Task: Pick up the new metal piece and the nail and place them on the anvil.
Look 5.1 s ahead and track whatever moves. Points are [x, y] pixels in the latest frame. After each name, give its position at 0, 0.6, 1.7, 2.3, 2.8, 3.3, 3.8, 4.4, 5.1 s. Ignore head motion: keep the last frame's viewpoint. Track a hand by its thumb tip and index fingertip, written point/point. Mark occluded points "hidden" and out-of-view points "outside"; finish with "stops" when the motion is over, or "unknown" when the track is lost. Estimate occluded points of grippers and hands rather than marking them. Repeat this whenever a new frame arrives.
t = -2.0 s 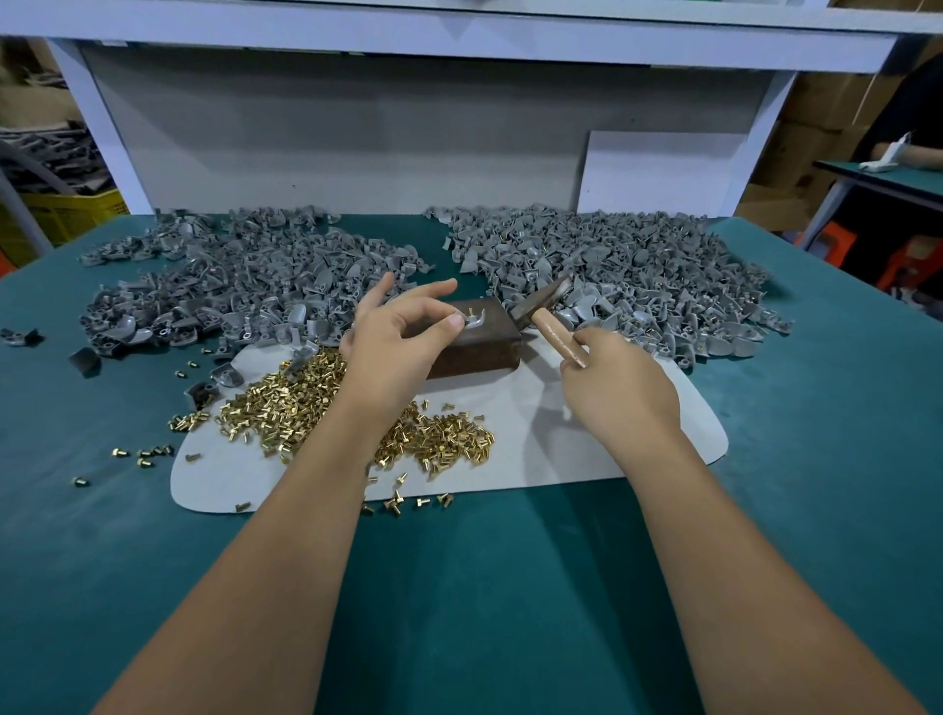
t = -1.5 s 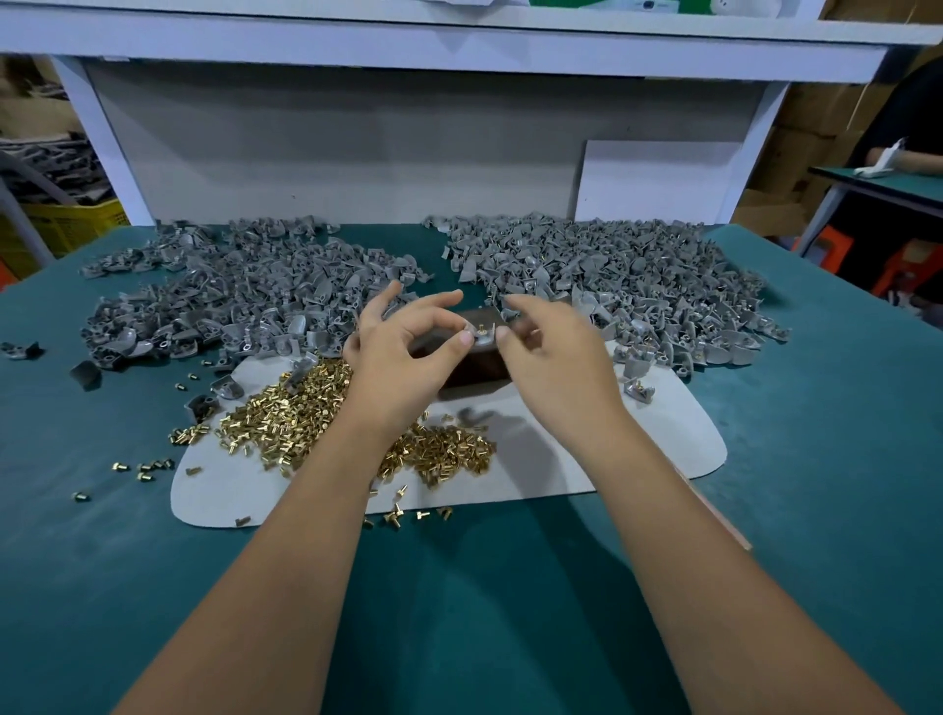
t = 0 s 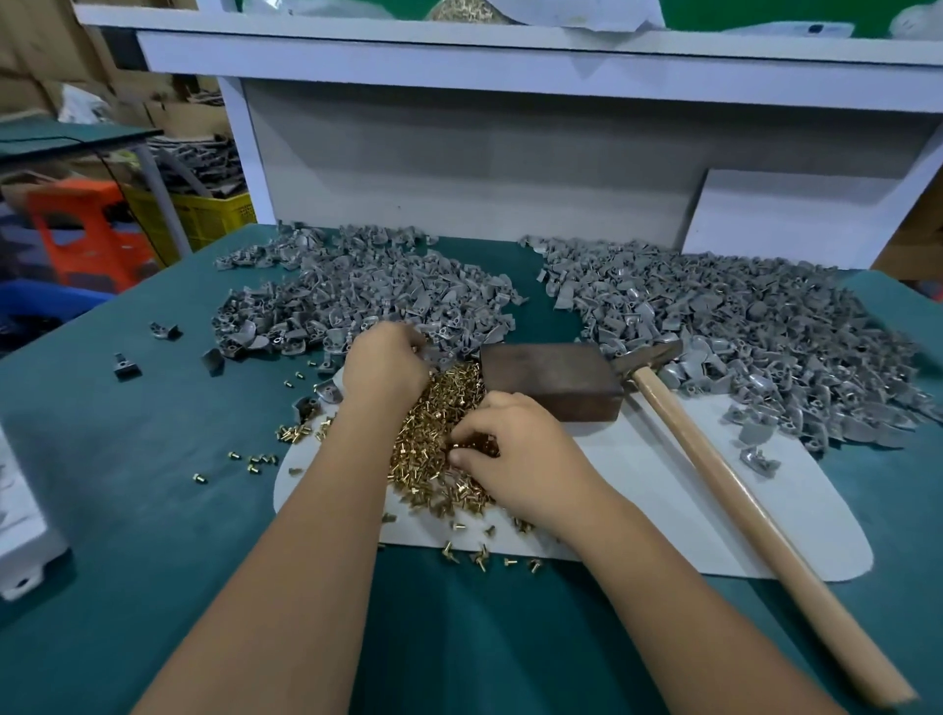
left hand: [402, 354]/[421, 341] [485, 313]/[480, 292] [559, 366]/[569, 342] [560, 365]/[564, 352] [487, 341]/[507, 318] [542, 360]/[542, 371] [533, 363]/[545, 376] [522, 370]/[539, 322] [544, 380]/[560, 352]
right hand: [443, 445]/[442, 430] [521, 390]/[513, 383] [578, 370]/[581, 339] [567, 357]/[571, 344] [594, 359]/[586, 356] [564, 371]/[553, 368] [557, 371]/[545, 370] [571, 367]/[562, 364] [560, 368]/[551, 369]

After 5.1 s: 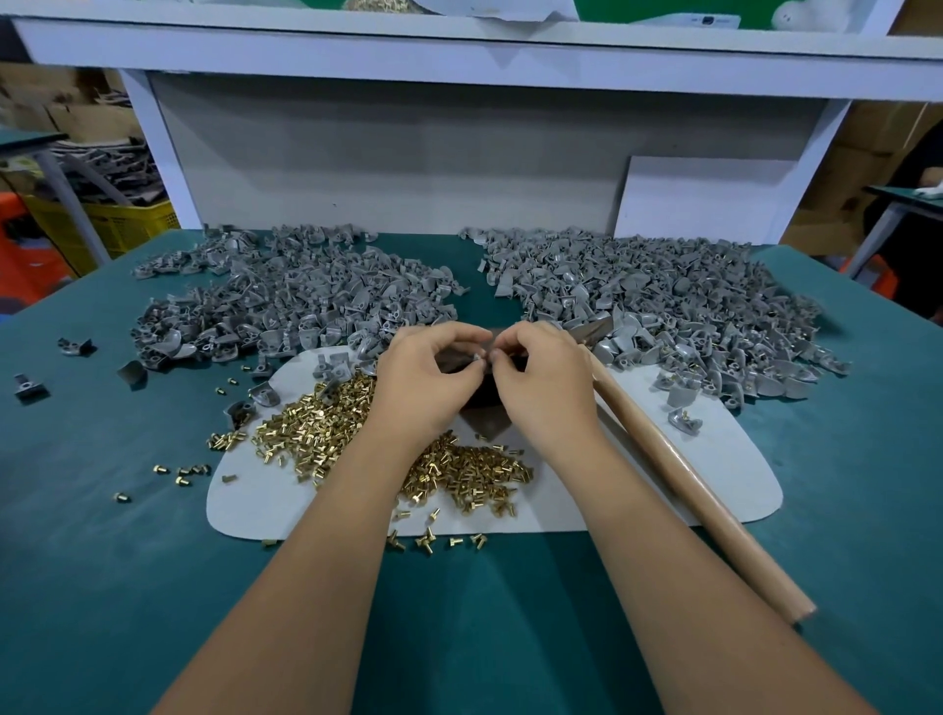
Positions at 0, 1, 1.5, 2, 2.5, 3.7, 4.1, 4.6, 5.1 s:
left hand: [481, 362]/[494, 333] [483, 363]/[487, 344] [481, 362]/[484, 341] [479, 364]/[486, 343] [479, 361]/[486, 335] [473, 353]/[480, 346] stops
right hand: [496, 349]/[488, 351] [495, 352]/[488, 360] [487, 349]/[481, 352] [489, 350]/[485, 359] [485, 351]/[487, 360] [487, 348]/[480, 357] [486, 344]/[481, 352] [506, 333]/[484, 332] [496, 339]/[479, 341]

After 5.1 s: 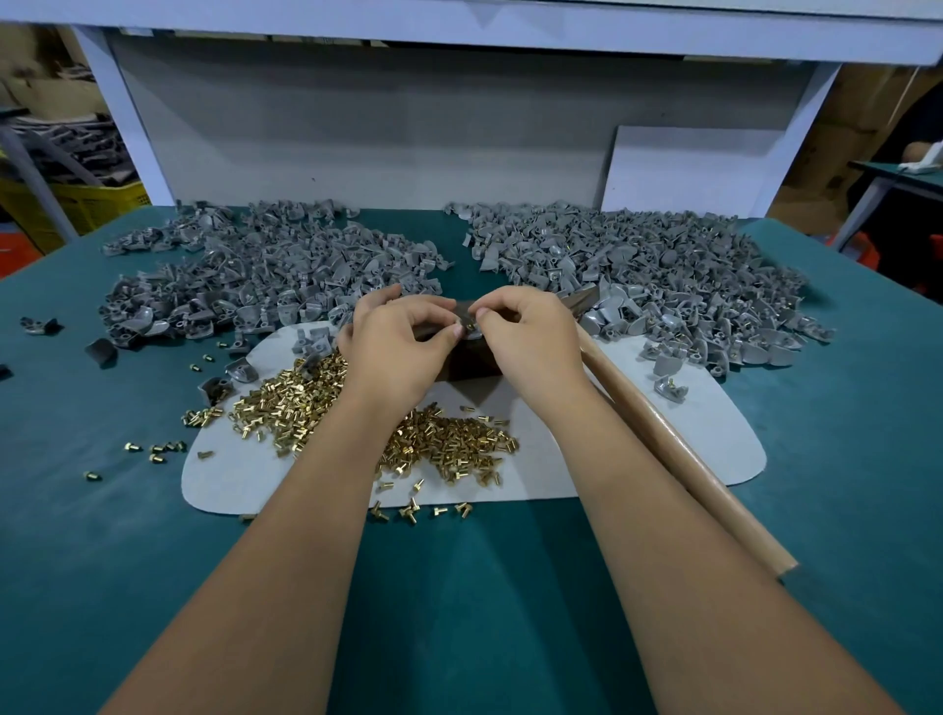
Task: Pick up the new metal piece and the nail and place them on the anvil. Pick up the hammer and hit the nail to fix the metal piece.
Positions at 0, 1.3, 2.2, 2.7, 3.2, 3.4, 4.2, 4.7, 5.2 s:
hammer with wooden handle: [653, 420] [599, 305] [564, 330] [578, 302] [571, 336] [594, 277] [581, 337] [606, 368] [632, 400]
small grey metal piece: [469, 324] [475, 328] [474, 329] [473, 325] [471, 330] [472, 325] [470, 328] [497, 307] hidden
left hand: [458, 320]/[464, 315] [462, 316]/[465, 325] [461, 318]/[461, 321] [462, 321]/[464, 323] [463, 319]/[466, 322] [460, 317]/[462, 313] [458, 315]/[465, 319] [480, 315]/[486, 299] [340, 320]/[356, 283]
right hand: [481, 309]/[463, 311] [600, 323]/[580, 264] [572, 349]/[534, 285] [588, 324]/[562, 245] [581, 352]/[529, 280] [600, 297]/[569, 230] [604, 351]/[608, 356] [504, 301]/[491, 289] [431, 338]/[412, 327]

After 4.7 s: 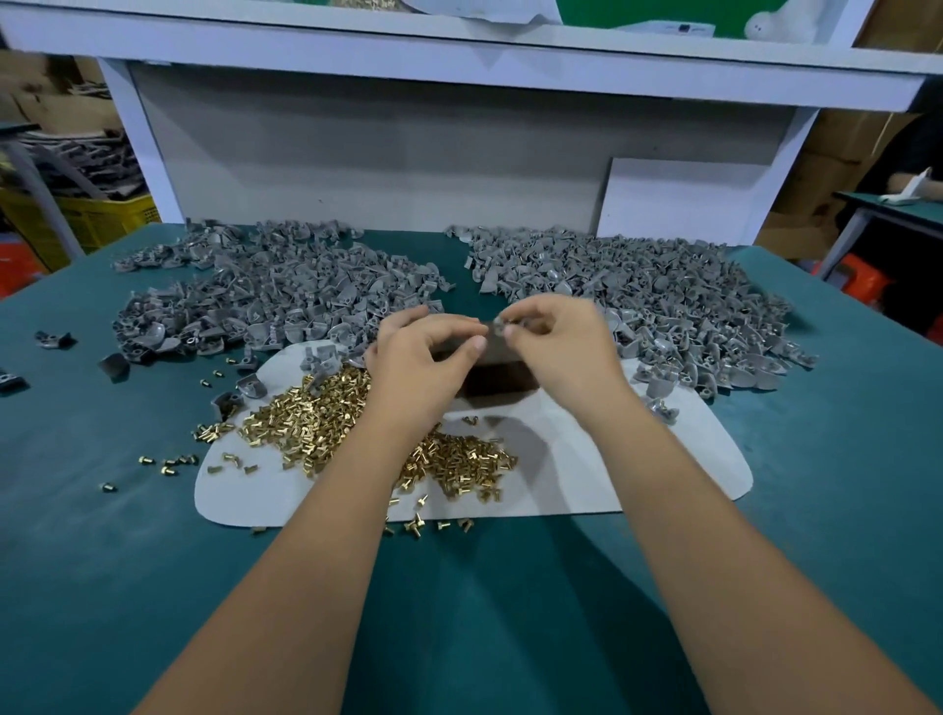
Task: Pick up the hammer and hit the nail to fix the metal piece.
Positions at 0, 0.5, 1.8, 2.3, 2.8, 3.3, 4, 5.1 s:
hammer with wooden handle: [601, 389] [626, 420] stops
left hand: [482, 337]/[488, 322] [348, 339]/[363, 304] [361, 320]/[354, 309] [453, 338]/[453, 335] [453, 344]/[456, 340] [455, 343]/[458, 337] [457, 343]/[460, 336] [450, 337]/[456, 329]
right hand: [505, 324]/[493, 313] [436, 359]/[417, 347] [487, 339]/[477, 342] [501, 328]/[493, 332] [471, 331]/[465, 335] [465, 327]/[461, 334] [467, 328]/[467, 337] [491, 315]/[474, 322]

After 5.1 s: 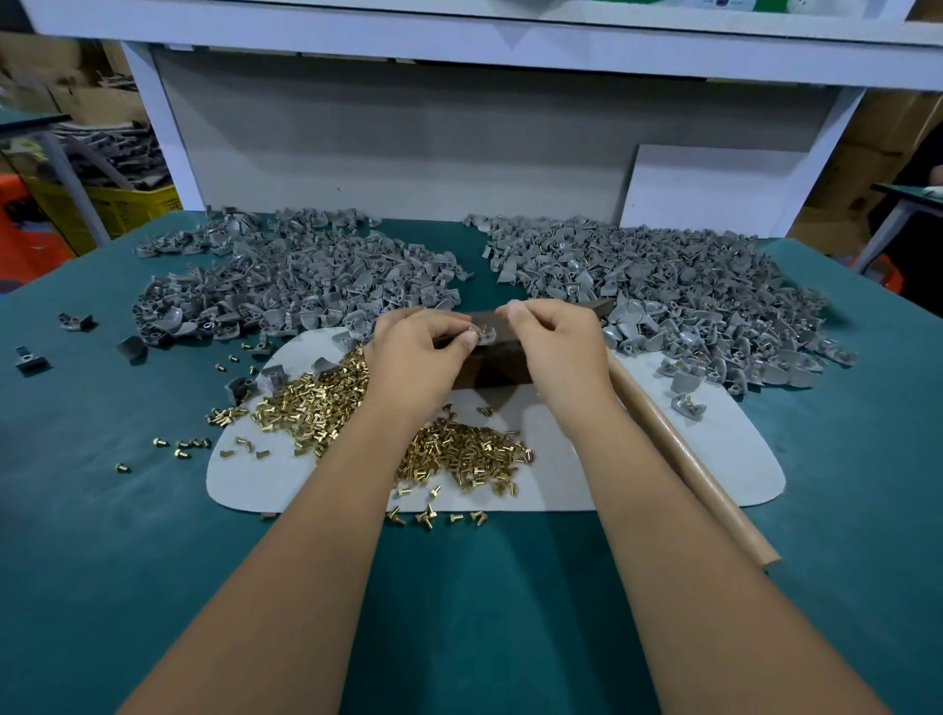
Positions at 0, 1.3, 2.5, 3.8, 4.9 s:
hammer with wooden handle: [653, 416] [653, 416] [635, 323] [592, 357] [586, 330]
right hand: [510, 304]/[493, 312] [488, 323]/[490, 330] [631, 324]/[633, 329] [579, 358]/[565, 297] [580, 345]/[572, 278]

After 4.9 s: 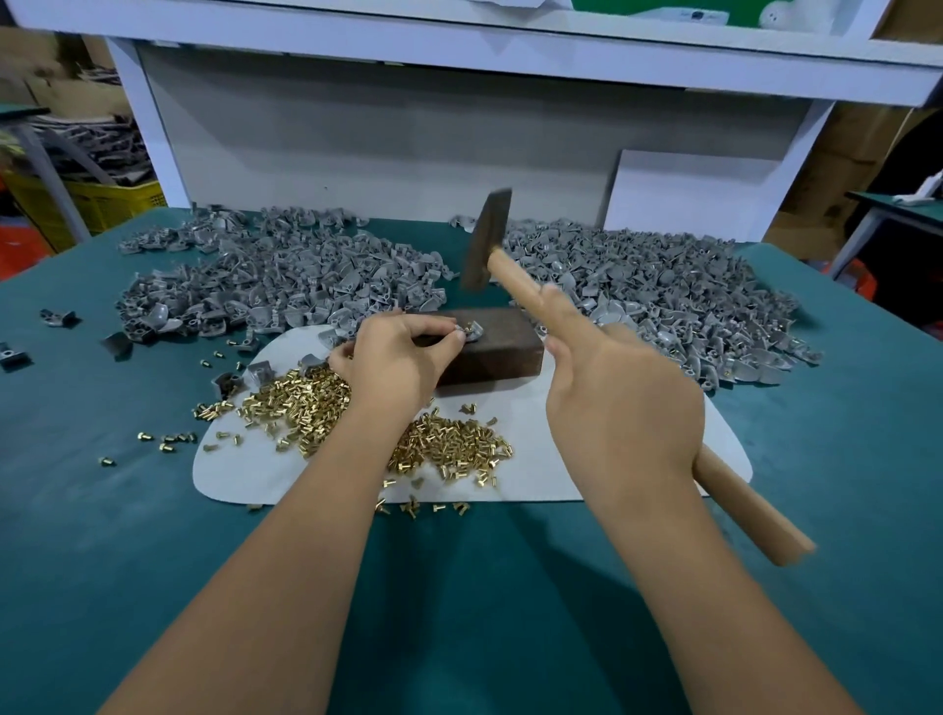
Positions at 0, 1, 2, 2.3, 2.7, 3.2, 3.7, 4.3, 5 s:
hammer with wooden handle: [563, 327] [566, 352] [619, 367] [606, 375] [624, 405] [648, 445] [648, 445] [648, 445] [583, 367]
right hand: [558, 342]/[551, 278] [566, 363]/[547, 298] [626, 374]/[622, 354] [618, 384]/[613, 393] [524, 298]/[538, 338] [472, 302]/[484, 328] [478, 303]/[485, 326] [502, 295]/[491, 321] [594, 362]/[630, 365]

